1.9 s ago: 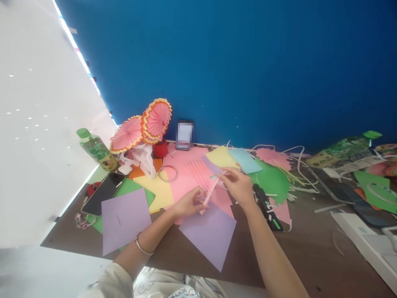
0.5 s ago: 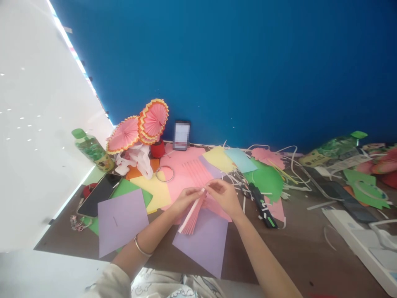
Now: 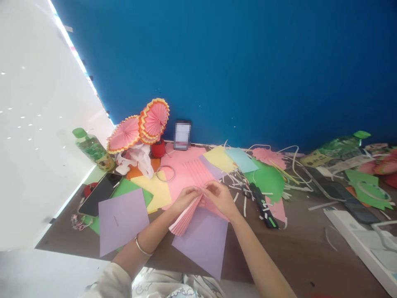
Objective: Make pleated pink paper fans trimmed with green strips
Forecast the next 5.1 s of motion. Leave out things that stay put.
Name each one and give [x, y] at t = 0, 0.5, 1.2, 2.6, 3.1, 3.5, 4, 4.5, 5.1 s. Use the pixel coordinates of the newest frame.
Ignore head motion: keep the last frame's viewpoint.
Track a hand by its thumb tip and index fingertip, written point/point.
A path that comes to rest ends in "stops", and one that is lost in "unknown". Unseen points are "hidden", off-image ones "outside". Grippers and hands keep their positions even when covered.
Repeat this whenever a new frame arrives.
pleated pink paper with green trim: [187, 214] [182, 216] [183, 208] [168, 184] [166, 187] [185, 186] [181, 179] stops
pleated pink paper with green trim: [197, 172] [197, 172] [197, 172] [197, 172] [197, 172] [197, 172] [200, 172] [200, 172] [189, 176]
white tape backing strip: hidden [208, 189] [264, 196] hidden hidden hidden hidden hidden hidden
left hand: [202, 191]/[203, 195] [197, 190]/[196, 194] [190, 182]/[190, 184] [163, 158]/[165, 159] [170, 166]/[169, 171] unknown
right hand: [203, 189]/[204, 189] [219, 184]/[221, 185] [262, 193]/[266, 194] [228, 208]/[223, 203] [239, 195]/[237, 189] [188, 193]/[189, 185] [203, 183]/[204, 176] [211, 181]/[209, 178] [192, 195]/[191, 191]

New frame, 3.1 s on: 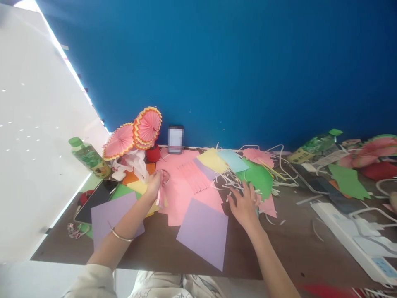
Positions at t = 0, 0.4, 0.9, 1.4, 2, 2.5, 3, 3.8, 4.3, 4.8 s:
pleated pink paper with green trim: [161, 190] [180, 188] [175, 181] [179, 183] [177, 182] [188, 175] [197, 170] [196, 167] stops
pleated pink paper with green trim: [194, 177] [194, 177] [193, 173] [193, 173] [182, 177] [189, 173] [198, 168] [199, 165] stops
right hand: [231, 194]/[229, 188] [183, 195]/[183, 187] [196, 185]/[198, 177] [204, 181]/[202, 179] [186, 196]/[185, 192] [187, 189]/[189, 186] [193, 184]/[195, 185] [193, 187]/[189, 183] stops

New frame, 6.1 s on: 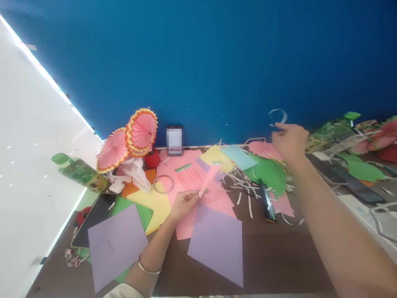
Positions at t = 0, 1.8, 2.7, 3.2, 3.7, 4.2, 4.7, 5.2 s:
pleated pink paper with green trim: [208, 180] [176, 178] [182, 182] [185, 184] [188, 185] [190, 187] [193, 187] [195, 187]
pleated pink paper with green trim: [210, 180] [177, 178] [183, 182] [187, 184] [189, 185] [192, 187] [195, 187] [197, 187]
pleated pink paper with green trim: [189, 177] hidden [195, 186] [197, 189] [198, 192] [211, 190] [210, 191] [206, 192]
left hand: [200, 195]/[205, 193] [180, 182]/[183, 181] [185, 184]/[188, 181] [189, 186]/[192, 184] [191, 188]/[194, 187] [192, 189]/[196, 189] [195, 189]/[200, 194] [196, 190]/[201, 192]

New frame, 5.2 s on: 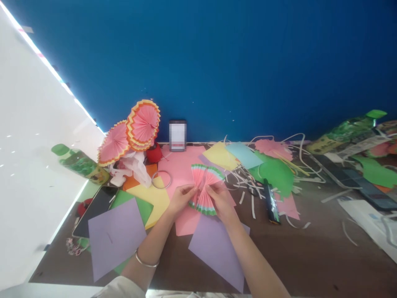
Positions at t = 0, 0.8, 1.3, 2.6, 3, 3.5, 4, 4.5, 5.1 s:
pleated pink paper with green trim: [197, 185] [198, 185] [199, 186] [201, 187] [201, 188] [201, 189] [201, 189] [202, 188] [208, 188]
left hand: [198, 188]/[203, 190] [199, 190]/[203, 188] [200, 191]/[203, 191] [200, 189]/[206, 188] [200, 189]/[207, 192] [200, 191]/[205, 199] [201, 192]/[205, 200] [203, 196]/[207, 198] [206, 198]/[210, 198]
right hand: [206, 186]/[204, 183] [204, 186]/[203, 186] [204, 187]/[203, 186] [205, 186]/[203, 186] [205, 186]/[204, 186] [203, 187]/[203, 184] [203, 187]/[204, 181] [204, 188]/[204, 187] [212, 184]/[213, 178]

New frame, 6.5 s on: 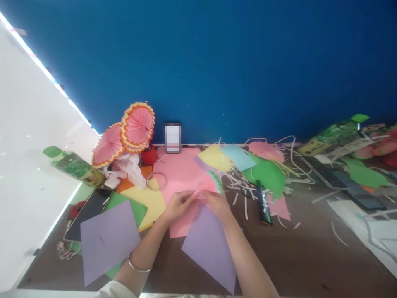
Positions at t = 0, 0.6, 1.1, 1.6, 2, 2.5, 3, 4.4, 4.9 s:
pleated pink paper with green trim: [203, 190] [208, 191] [203, 183] [181, 187] [183, 193] [183, 195] [181, 200] [185, 197] [187, 200]
left hand: [196, 197]/[201, 196] [197, 200]/[199, 203] [182, 182]/[190, 187] [183, 186]/[184, 190] [186, 192]/[186, 193] [183, 189]/[185, 189] [181, 186]/[181, 185] [184, 190]/[183, 180] [187, 192]/[185, 184]
right hand: [202, 190]/[208, 176] [215, 183]/[219, 181] [205, 196]/[206, 194] [183, 210]/[176, 207] [191, 202]/[180, 197] [190, 204]/[183, 202] [187, 206]/[180, 203] [189, 200]/[189, 202] [189, 201]/[191, 204]

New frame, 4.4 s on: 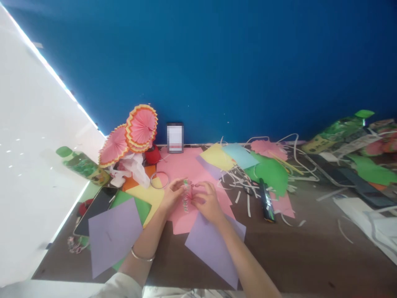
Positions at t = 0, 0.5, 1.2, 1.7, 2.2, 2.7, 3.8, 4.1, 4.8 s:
pleated pink paper with green trim: [187, 195] [190, 197] [183, 208] [187, 195] [187, 194] [191, 190] [195, 192] stops
left hand: [187, 187]/[185, 179] [189, 190]/[188, 182] [186, 183]/[186, 184] [185, 185]/[185, 182] [184, 184]/[186, 182] [193, 200]/[189, 178] [190, 193]/[187, 189] [188, 191]/[186, 188] [188, 189]/[185, 187]
right hand: [191, 197]/[192, 200] [192, 199]/[194, 201] [189, 208]/[184, 206] [190, 202]/[192, 206] [193, 199]/[195, 203] [195, 194]/[197, 198] [200, 193]/[198, 192] [201, 192]/[198, 188] [202, 188]/[200, 189]

